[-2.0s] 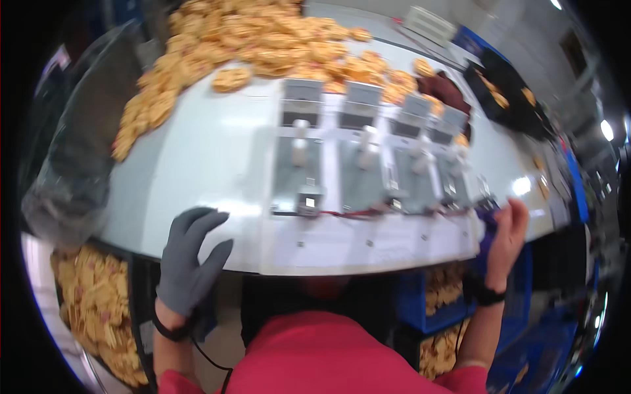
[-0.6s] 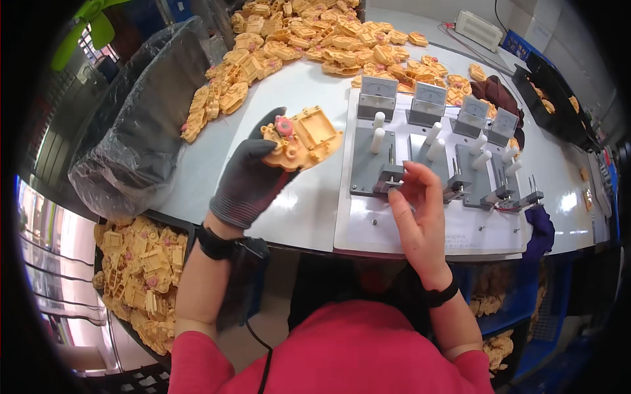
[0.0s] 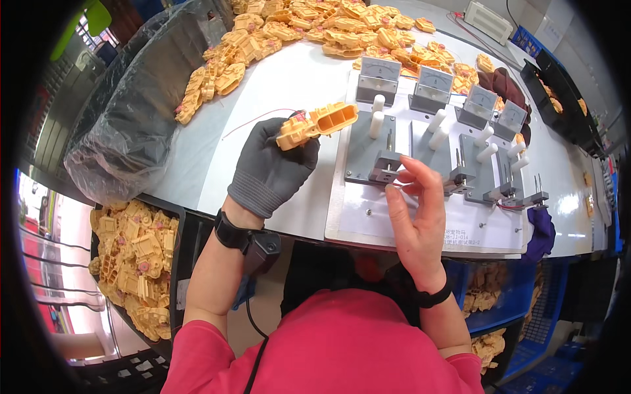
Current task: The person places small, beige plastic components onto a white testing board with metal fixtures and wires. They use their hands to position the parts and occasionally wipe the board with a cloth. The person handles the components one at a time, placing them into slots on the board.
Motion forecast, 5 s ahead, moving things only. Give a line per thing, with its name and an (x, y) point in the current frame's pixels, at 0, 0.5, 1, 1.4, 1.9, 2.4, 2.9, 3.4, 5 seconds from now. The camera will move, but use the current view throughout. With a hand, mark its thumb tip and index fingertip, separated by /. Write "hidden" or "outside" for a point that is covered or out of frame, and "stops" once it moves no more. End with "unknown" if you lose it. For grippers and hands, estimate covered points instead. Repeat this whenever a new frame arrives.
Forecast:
beige plastic gearbox: (315, 125) (324, 120) (332, 96) (359, 94) (384, 107) (381, 125) stops
beige plastic gearbox: hidden hidden hidden hidden hidden hidden hidden (307, 88) (334, 72)
left hand: (278, 121)/(306, 117) (289, 113)/(320, 121) (303, 85)/(316, 92) (359, 123)/(348, 68) (366, 133)/(387, 98) (370, 143)/(378, 104) (228, 86)/(204, 85) (291, 86)/(269, 67) (278, 109)/(352, 108)
right hand: (389, 194)/(402, 162) (375, 210)/(383, 184) (371, 208)/(382, 184) (370, 209)/(380, 183) (373, 210)/(383, 188) (388, 203)/(404, 176) (387, 212)/(408, 182) (378, 215)/(392, 188) (456, 197)/(468, 174)

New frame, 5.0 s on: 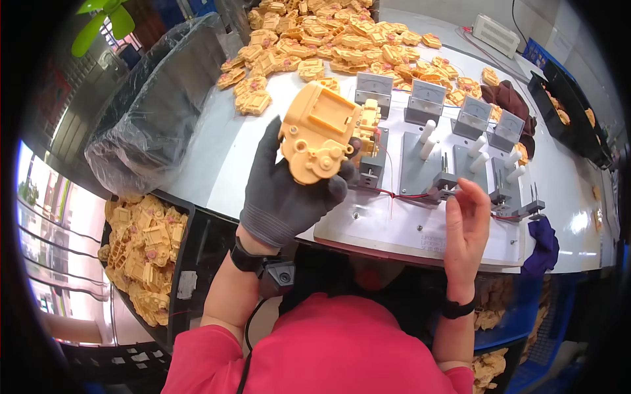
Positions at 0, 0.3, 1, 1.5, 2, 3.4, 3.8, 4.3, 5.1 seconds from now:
beige plastic gearbox: (317, 132) (319, 128) (341, 124) (423, 105) (432, 127) (433, 144) stops
beige plastic gearbox: (329, 86) (329, 86) (329, 86) hidden hidden (334, 102) (322, 111) (315, 84) (431, 85)
left hand: (275, 119)/(340, 119) (278, 108)/(345, 112) (308, 110)/(341, 111) (424, 129)/(419, 87) (428, 147)/(435, 103) (336, 121)/(327, 97) (320, 125)/(319, 99) (304, 75)/(319, 73) (413, 125)/(428, 96)
right hand: (445, 206)/(457, 183) (439, 210)/(449, 188) (430, 221)/(444, 207) (429, 219)/(442, 205) (427, 220)/(440, 203) (433, 223)/(438, 226) (422, 224)/(431, 228) (503, 222)/(511, 213) (486, 218)/(494, 207)

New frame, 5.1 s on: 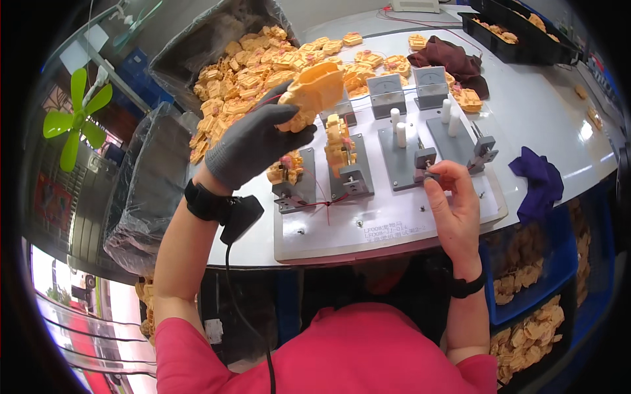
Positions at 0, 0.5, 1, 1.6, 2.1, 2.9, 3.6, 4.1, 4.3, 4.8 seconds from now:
beige plastic gearbox: (312, 96) (346, 84) hidden hidden (404, 131) stops
white testing board with fixtures: (377, 167) (377, 167) (377, 167) (377, 167) (377, 167) (388, 179) (375, 179) stops
left hand: (307, 138)/(303, 109) (338, 106)/(342, 79) (416, 117)/(422, 99) (421, 152)/(423, 132) (320, 170)/(327, 87) (278, 226)/(279, 212) (275, 228)/(278, 213) (279, 228)/(281, 212) stops
right hand: (427, 185)/(433, 170) (429, 182)/(436, 172) (459, 175)/(458, 164) (457, 178)/(457, 169) (445, 178)/(456, 167) (432, 213)/(433, 206) (440, 209)/(442, 200) (428, 130)/(430, 118) (416, 127)/(422, 120) (428, 132)/(436, 125)

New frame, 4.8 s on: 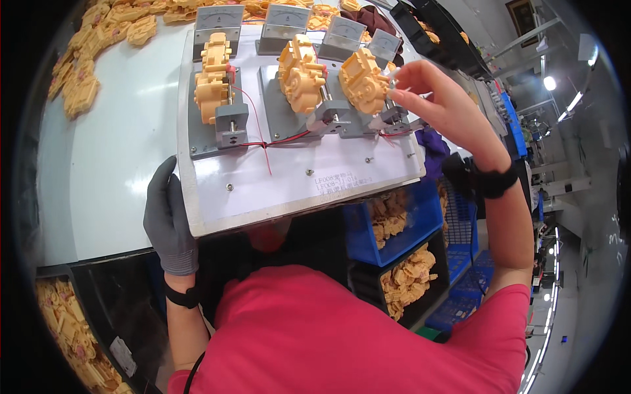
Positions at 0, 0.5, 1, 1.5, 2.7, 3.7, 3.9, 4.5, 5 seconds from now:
left hand: (171, 184)/(171, 158) (172, 190)/(172, 163) (173, 191)/(173, 166) (160, 192)/(159, 166) (160, 193)/(161, 168) (173, 192)/(170, 166) (174, 191)/(172, 167) (175, 191)/(172, 167) (239, 193)/(230, 185)
right hand: (401, 94)/(403, 89) (378, 166)/(378, 159) (373, 165)/(376, 158) (367, 164)/(371, 160) (365, 164)/(371, 161) (314, 181)/(316, 172) (316, 180)/(318, 172) (313, 176)/(317, 167) (319, 174)/(321, 167)

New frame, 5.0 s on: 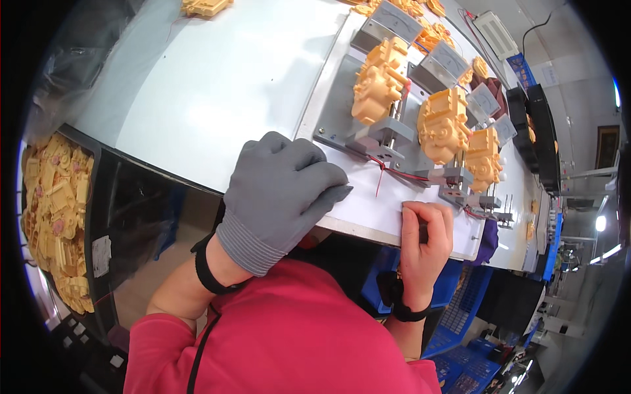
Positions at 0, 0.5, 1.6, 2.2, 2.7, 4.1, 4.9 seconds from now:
left hand: (334, 192)/(332, 180) (333, 188)/(330, 177) (332, 182)/(324, 171) (328, 184)/(324, 173) (318, 179)/(315, 166) stops
right hand: (403, 212)/(409, 208) (404, 212)/(409, 208) (440, 221)/(446, 212) (444, 227)/(448, 225) (446, 220)/(450, 218) (441, 225)/(450, 220) (445, 229)/(449, 223)

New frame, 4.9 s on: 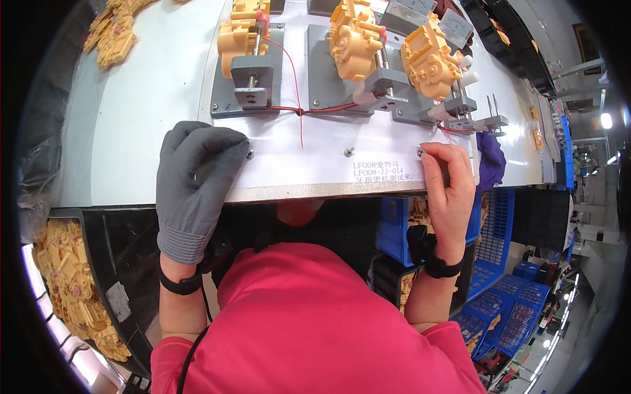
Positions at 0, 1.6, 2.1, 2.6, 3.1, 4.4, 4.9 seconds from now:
left hand: (237, 155)/(236, 143) (242, 162)/(234, 145) (251, 163)/(242, 149) (249, 167)/(244, 152) (247, 166)/(244, 152) (232, 179)/(228, 164) (244, 168)/(243, 158)
right hand: (425, 159)/(428, 150) (416, 173)/(421, 162) (352, 163)/(356, 152) (355, 163)/(359, 149) (352, 164)/(357, 152) (344, 168)/(349, 152) (348, 168)/(354, 154)

